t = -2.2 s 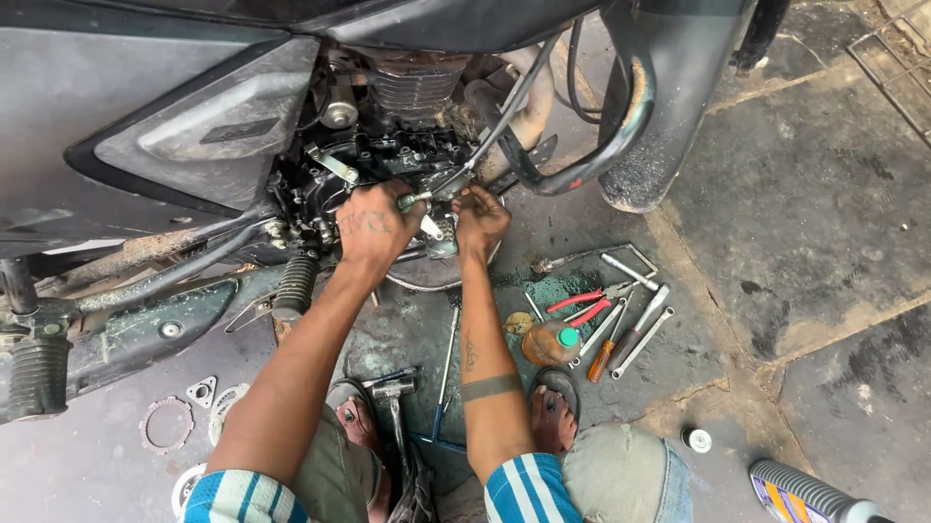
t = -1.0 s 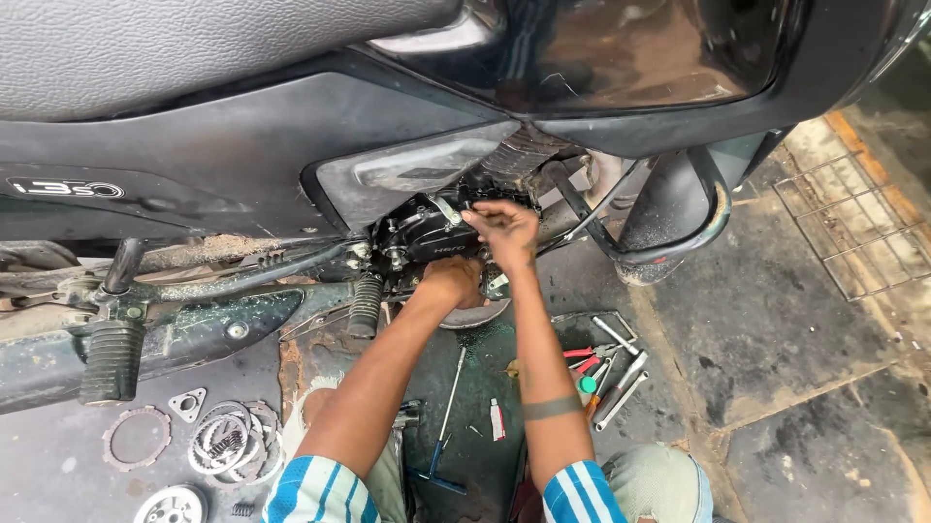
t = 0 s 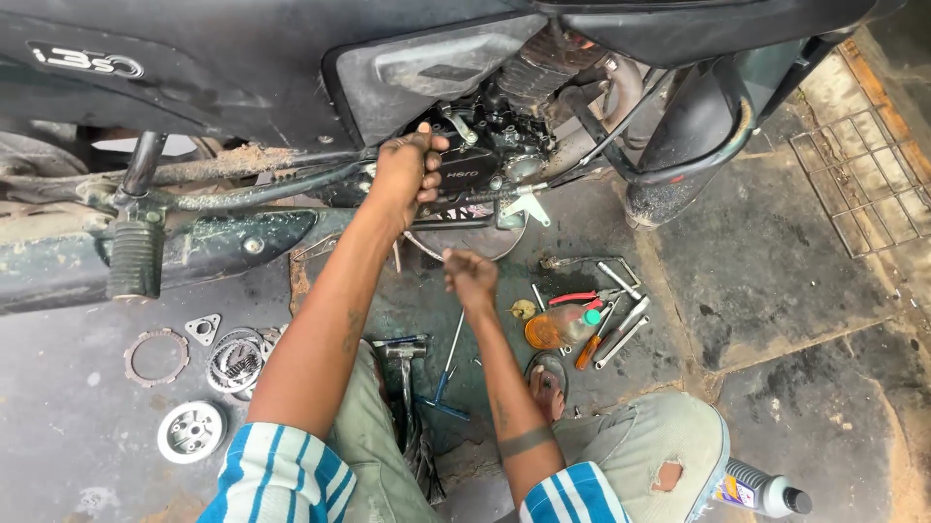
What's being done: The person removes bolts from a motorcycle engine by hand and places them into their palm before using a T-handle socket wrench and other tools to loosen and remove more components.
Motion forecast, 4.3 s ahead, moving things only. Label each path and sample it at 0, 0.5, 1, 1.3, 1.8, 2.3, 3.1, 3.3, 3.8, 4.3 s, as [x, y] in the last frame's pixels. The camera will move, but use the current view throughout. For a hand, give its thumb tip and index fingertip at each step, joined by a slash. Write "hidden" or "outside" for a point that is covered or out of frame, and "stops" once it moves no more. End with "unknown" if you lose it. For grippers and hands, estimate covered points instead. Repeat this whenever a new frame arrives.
bunch of long silver bolts: hidden [361, 213] [409, 213] [455, 240] hidden hidden hidden hidden hidden hidden
long silver bolt: hidden hidden hidden hidden hidden hidden hidden hidden [469, 325] [447, 296]
left hand: [426, 126]/[438, 146] [346, 185]/[362, 184] [393, 185]/[415, 195] [452, 199]/[469, 222] [455, 206]/[469, 231] [447, 239]/[436, 247] [435, 195]/[418, 202] [435, 198]/[414, 199] [431, 202]/[427, 206] [425, 196]/[415, 202]
right hand: [445, 253]/[445, 254] [420, 285]/[421, 288] [488, 379]/[490, 379] [452, 364]/[460, 349] [451, 353]/[451, 352] [484, 358]/[482, 356] [448, 353]/[443, 337] [456, 349]/[453, 341] [477, 333]/[476, 327] [448, 308]/[451, 299]

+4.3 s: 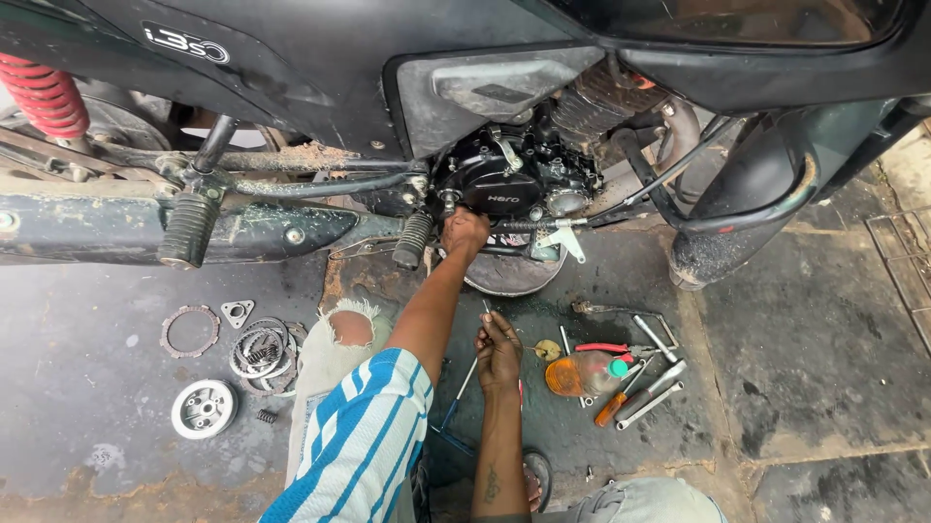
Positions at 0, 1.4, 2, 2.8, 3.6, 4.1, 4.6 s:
left hand: [482, 210]/[471, 215] [448, 196]/[458, 205] [445, 185]/[455, 192] [451, 184]/[460, 190] [450, 180]/[454, 182] [507, 176]/[510, 167] [511, 184]/[511, 188]
right hand: [486, 318]/[490, 311] [484, 212]/[471, 222] [442, 218]/[457, 232] [447, 220]/[462, 239] [391, 206]/[402, 217] [40, 206]/[59, 218] [48, 167]/[44, 173]

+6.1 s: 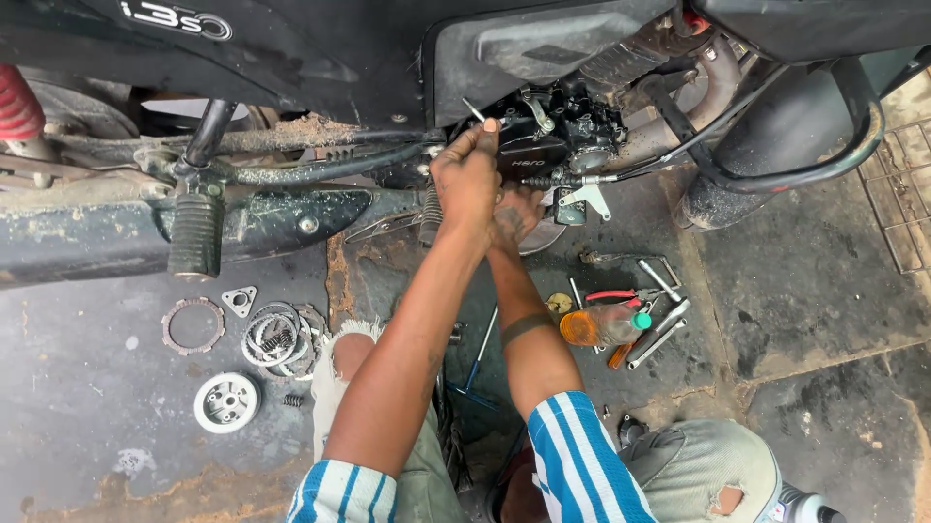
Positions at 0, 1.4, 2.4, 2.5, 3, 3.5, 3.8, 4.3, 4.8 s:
bunch of long silver bolts: [474, 112] [492, 168] hidden hidden [473, 167] [470, 168] hidden hidden hidden
left hand: [493, 123]/[501, 130] [489, 177]/[507, 185] [472, 174]/[489, 186] [472, 176]/[487, 189] stops
right hand: [492, 186]/[506, 194] [512, 221]/[515, 211] [519, 203]/[523, 196] [514, 199]/[519, 196] [513, 189]/[519, 184] [508, 199]/[513, 189] [508, 202]/[512, 195] [503, 191]/[508, 192] [507, 189]/[515, 186]

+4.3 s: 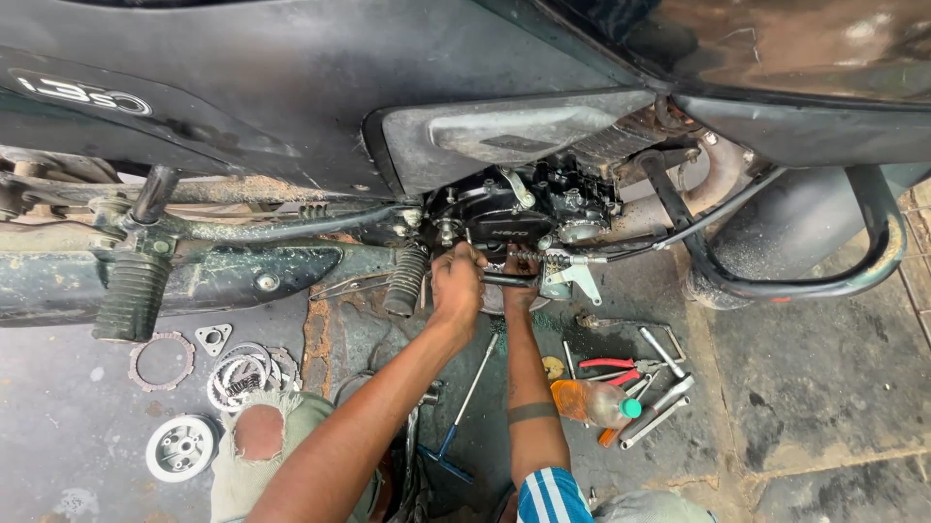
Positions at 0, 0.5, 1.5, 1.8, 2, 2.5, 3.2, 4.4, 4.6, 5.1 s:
bunch of long silver bolts: hidden hidden hidden [493, 305] [516, 335] hidden hidden hidden hidden [557, 272]
clutch cable with silver bracket: [579, 278] [579, 278] [579, 278] [579, 278] [579, 278] [577, 279] [532, 252] [550, 261] [553, 263] [573, 270]
left hand: [467, 247]/[481, 265] [463, 249]/[477, 265] [462, 248]/[477, 266] [499, 286]/[515, 298] [529, 321]/[529, 336] [601, 320]/[577, 268] [553, 237]/[553, 219] [564, 244]/[560, 226] [568, 247]/[558, 227] [554, 231]/[569, 253]
right hand: [512, 247]/[517, 248] [516, 245]/[525, 243] [513, 243]/[521, 244] [517, 283]/[521, 281] [545, 331]/[531, 330] [567, 322]/[561, 316] [529, 271]/[530, 260] [574, 229]/[566, 227] [575, 225]/[561, 238] [611, 284]/[616, 283]

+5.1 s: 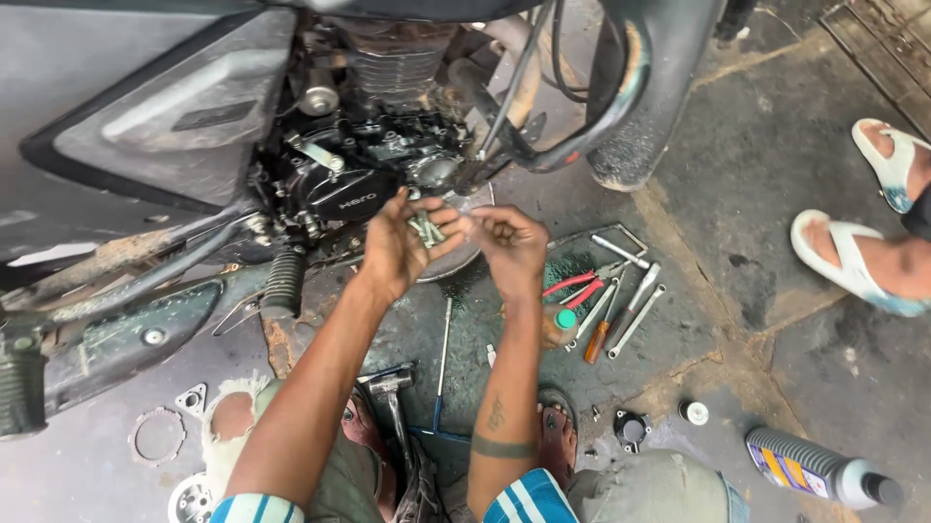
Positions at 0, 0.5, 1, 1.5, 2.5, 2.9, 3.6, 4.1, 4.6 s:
bunch of long silver bolts: [426, 228] [434, 230] [437, 232] [415, 236] [391, 233] [385, 239] [393, 227] [412, 237] [402, 237]
left hand: [400, 188]/[434, 203] [410, 192]/[452, 193] [407, 192]/[458, 196] [396, 194]/[432, 200] [368, 191]/[398, 199] [361, 196]/[390, 205] [353, 185]/[403, 189] [383, 185]/[436, 196] [374, 186]/[417, 199]
right hand: [474, 221]/[481, 217] [444, 254]/[444, 225] [467, 244]/[477, 217] [488, 186]/[497, 176] [488, 185]/[483, 169] [469, 168]/[474, 152] [501, 175]/[507, 176] [418, 263]/[402, 239] [523, 210]/[521, 200]

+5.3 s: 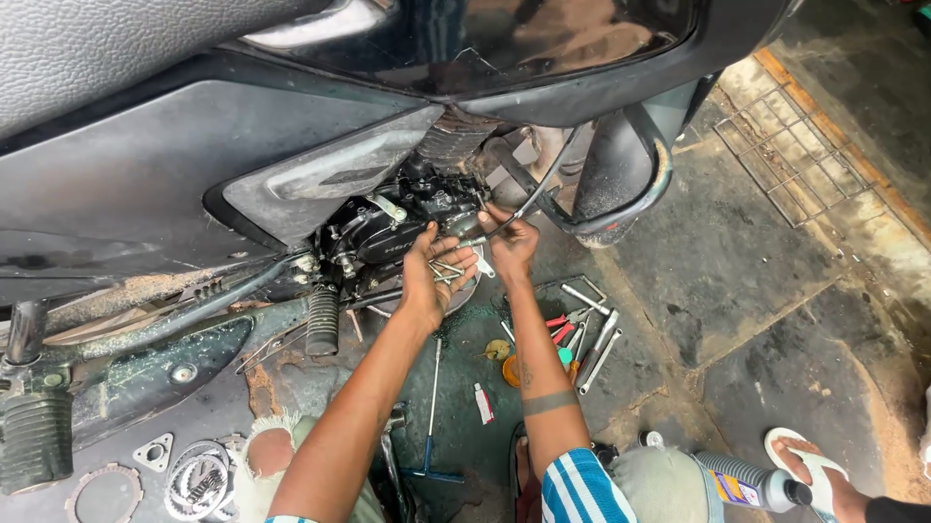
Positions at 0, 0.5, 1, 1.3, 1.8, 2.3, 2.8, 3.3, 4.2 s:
bunch of long silver bolts: [444, 270] [446, 273] [439, 272] hidden hidden hidden [365, 278] hidden hidden
long silver bolt: [483, 205] [482, 196] [496, 209] [455, 214] [362, 226] [364, 221] hidden hidden hidden
left hand: [429, 226]/[456, 241] [431, 230]/[454, 244] [415, 228]/[448, 243] [366, 235]/[393, 245] [359, 231]/[369, 235] [357, 227]/[365, 225] [333, 247]/[367, 244] [406, 286]/[438, 292] [472, 273]/[463, 238]
right hand: [482, 216]/[487, 205] [477, 206]/[483, 193] [498, 222]/[502, 215] [530, 240]/[539, 235] [379, 250]/[367, 236] [376, 231]/[371, 219] [373, 262]/[377, 254] [430, 333]/[420, 320] [497, 252]/[505, 219]

